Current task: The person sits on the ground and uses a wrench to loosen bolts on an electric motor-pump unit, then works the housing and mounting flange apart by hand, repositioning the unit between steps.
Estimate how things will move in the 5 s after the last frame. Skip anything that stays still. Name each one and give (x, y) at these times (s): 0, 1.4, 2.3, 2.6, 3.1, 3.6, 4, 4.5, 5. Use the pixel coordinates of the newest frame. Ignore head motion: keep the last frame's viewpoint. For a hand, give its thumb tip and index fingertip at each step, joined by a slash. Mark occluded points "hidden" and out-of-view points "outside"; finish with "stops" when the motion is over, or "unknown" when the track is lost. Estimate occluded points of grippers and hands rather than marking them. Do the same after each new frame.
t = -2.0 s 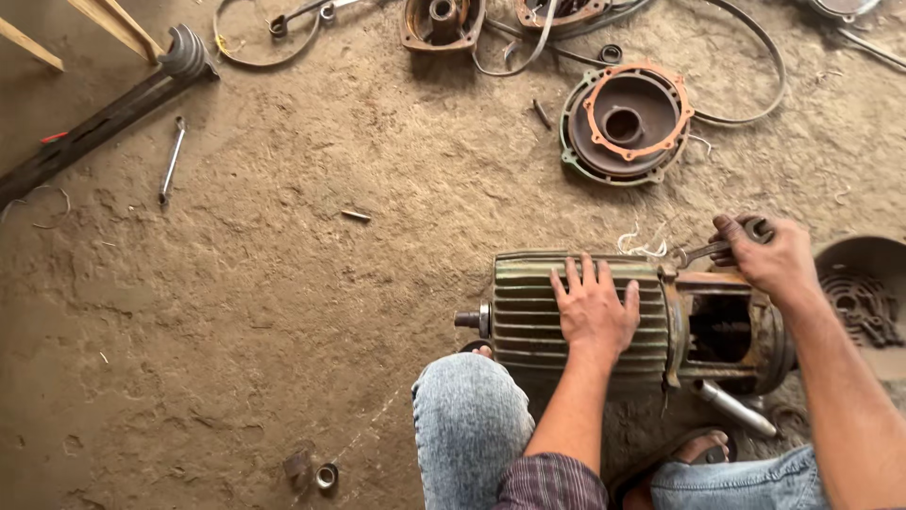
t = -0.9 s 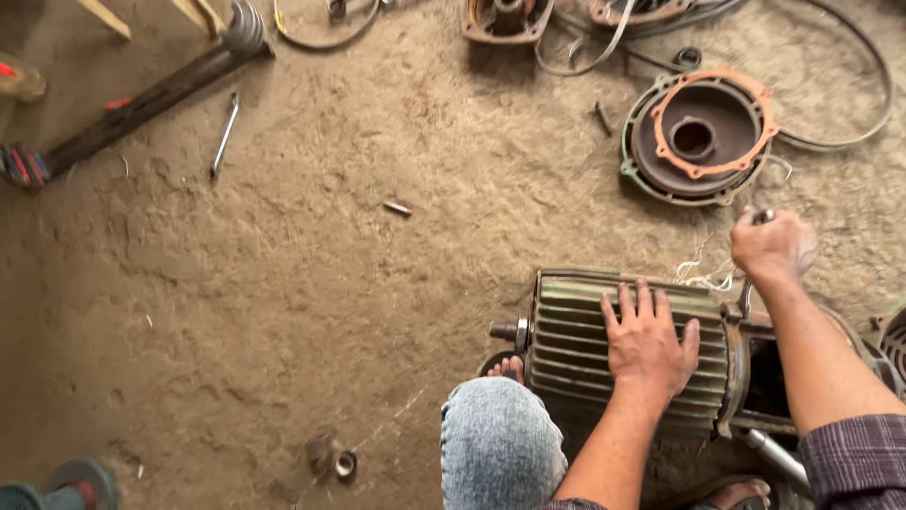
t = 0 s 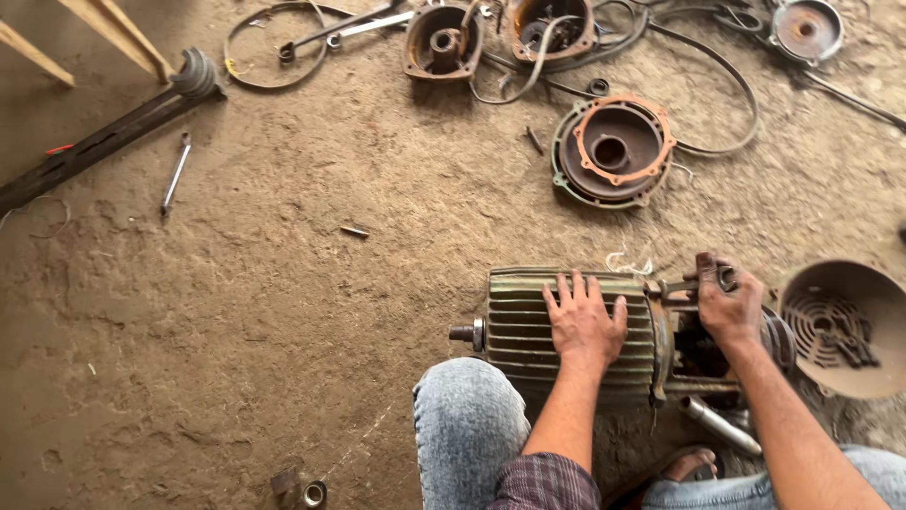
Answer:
dark steel wrench: (697, 283) (693, 281) (687, 277) (677, 272) (678, 254) (688, 249) (690, 274) (687, 287) (675, 254)
right hand: (700, 258)/(691, 266) (704, 257)/(697, 264) (694, 246)/(696, 248) (685, 250)/(677, 267) (688, 197)/(687, 223) (684, 208)/(686, 238) (695, 248)/(691, 258) (691, 267)/(685, 266) (683, 200)/(679, 231)

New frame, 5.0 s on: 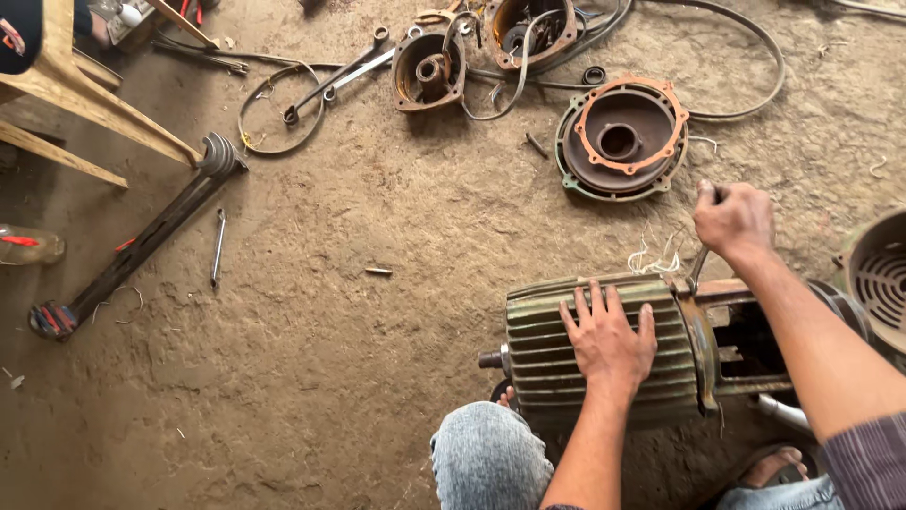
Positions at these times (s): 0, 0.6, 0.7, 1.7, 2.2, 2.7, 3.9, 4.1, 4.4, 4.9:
dark steel wrench: (705, 245) (713, 263) (712, 265) (679, 211) hidden hidden hidden hidden hidden hidden
green finned motor-pump unit: (660, 350) (655, 347) (653, 348) (609, 319) (600, 305) (591, 290) (558, 287) (569, 291) (585, 297) (615, 309)
left hand: (647, 308)/(604, 285) (639, 303)/(599, 280) (638, 303)/(597, 280) (637, 279)/(597, 257) unknown
right hand: (702, 186)/(705, 219) (721, 229)/(717, 246) (715, 238)/(710, 257) (670, 195)/(680, 206) unknown

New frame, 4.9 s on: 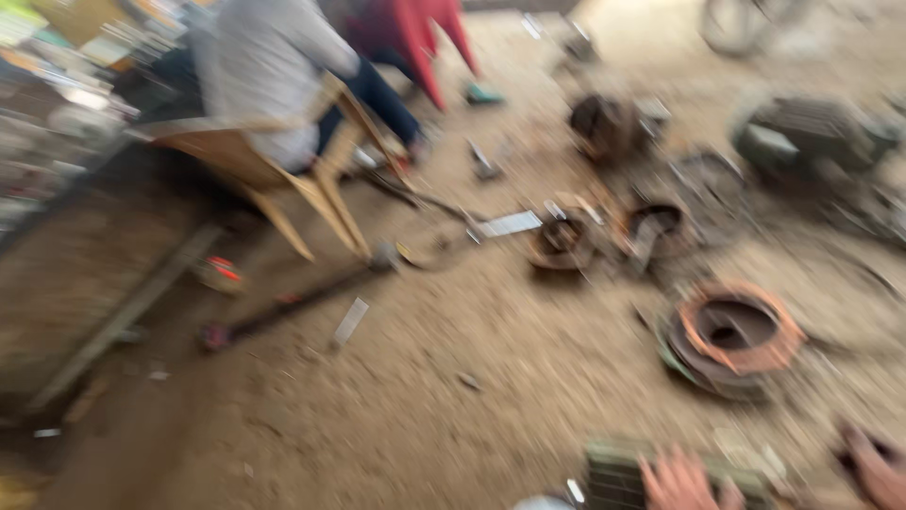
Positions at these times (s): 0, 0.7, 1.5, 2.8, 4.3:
dark steel wrench: hidden (885, 477) (903, 471) (822, 458) outside
green finned motor-pump unit: (708, 490) outside outside outside outside
left hand: (728, 463)/(686, 428) (739, 503)/(695, 466) (742, 481)/(701, 457) (743, 509)/(696, 467) (744, 505)/(703, 472)
right hand: (857, 438)/(862, 473) outside/(896, 455) outside (815, 392)/(812, 431) (882, 459)/(887, 506)

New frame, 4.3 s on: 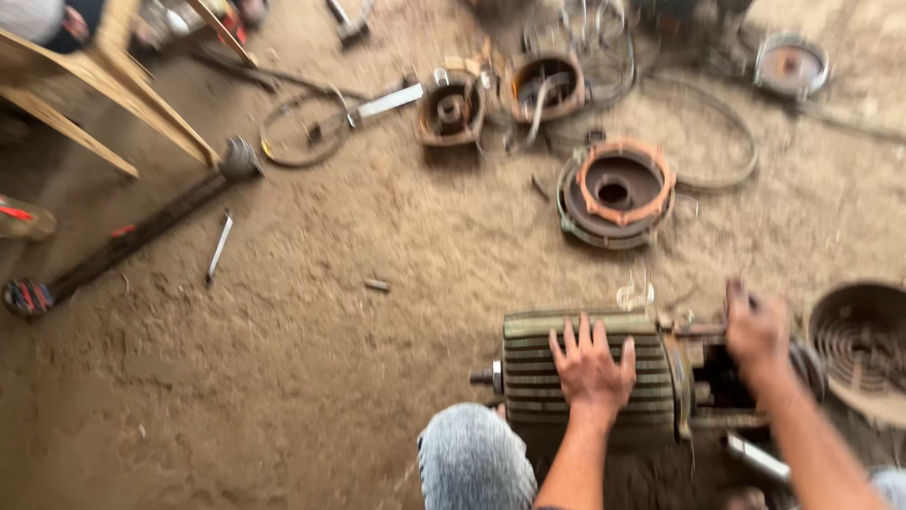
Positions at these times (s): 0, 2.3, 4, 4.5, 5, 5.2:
dark steel wrench: (712, 324) hidden hidden hidden hidden (684, 289)
green finned motor-pump unit: (640, 375) hidden hidden hidden (588, 327) (640, 380)
left hand: (630, 341)/(596, 322) (596, 259)/(567, 231) unknown
right hand: (730, 281)/(729, 315) (608, 172)/(608, 201) unknown

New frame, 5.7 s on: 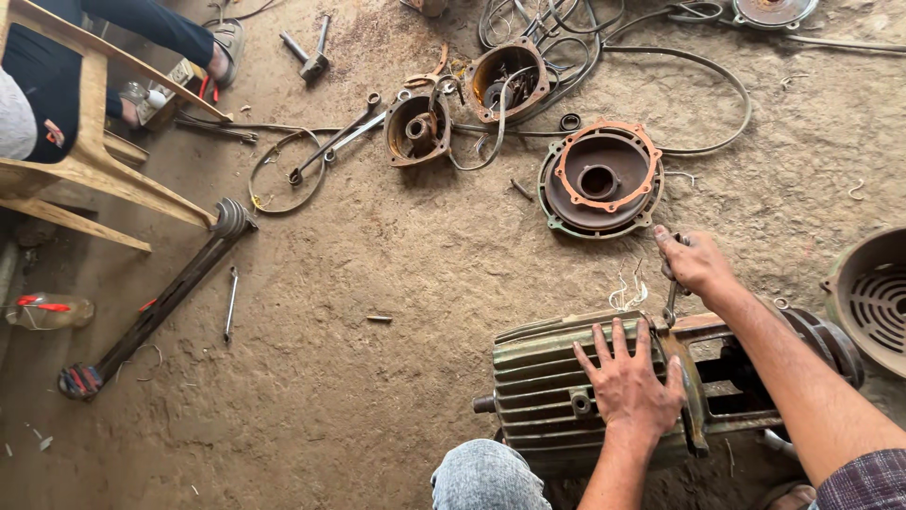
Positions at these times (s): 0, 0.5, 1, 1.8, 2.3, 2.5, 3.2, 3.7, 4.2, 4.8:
dark steel wrench: (674, 282) (671, 285) (686, 310) (766, 266) (772, 277) (718, 286) (678, 280) (746, 301) (691, 274) (715, 333)
right hand: (656, 230)/(669, 265) (653, 239)/(669, 276) (686, 281)/(680, 302) (797, 221)/(779, 258) (791, 220)/(778, 254) (721, 230)/(718, 263) (648, 229)/(657, 256) (764, 242)/(761, 274) (660, 221)/(673, 241) (721, 327)/(716, 332)

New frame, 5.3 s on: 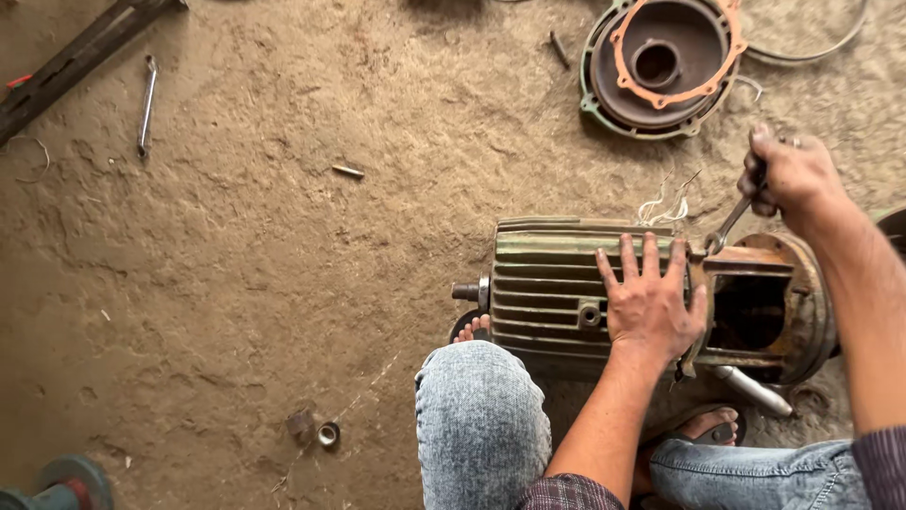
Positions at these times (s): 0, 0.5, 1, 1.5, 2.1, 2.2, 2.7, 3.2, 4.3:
dark steel wrench: (740, 208) (731, 217) (767, 246) (741, 203) (738, 255) (727, 279) (750, 226) (735, 206) (780, 220)
right hand: (756, 128)/(758, 159) (738, 157)/(736, 195) (811, 209)/(785, 235) (757, 132)/(757, 158) (731, 231)/(725, 252) (714, 285)/(711, 285) (805, 141)/(769, 189) (767, 114)/(739, 165) (767, 210)/(759, 220)

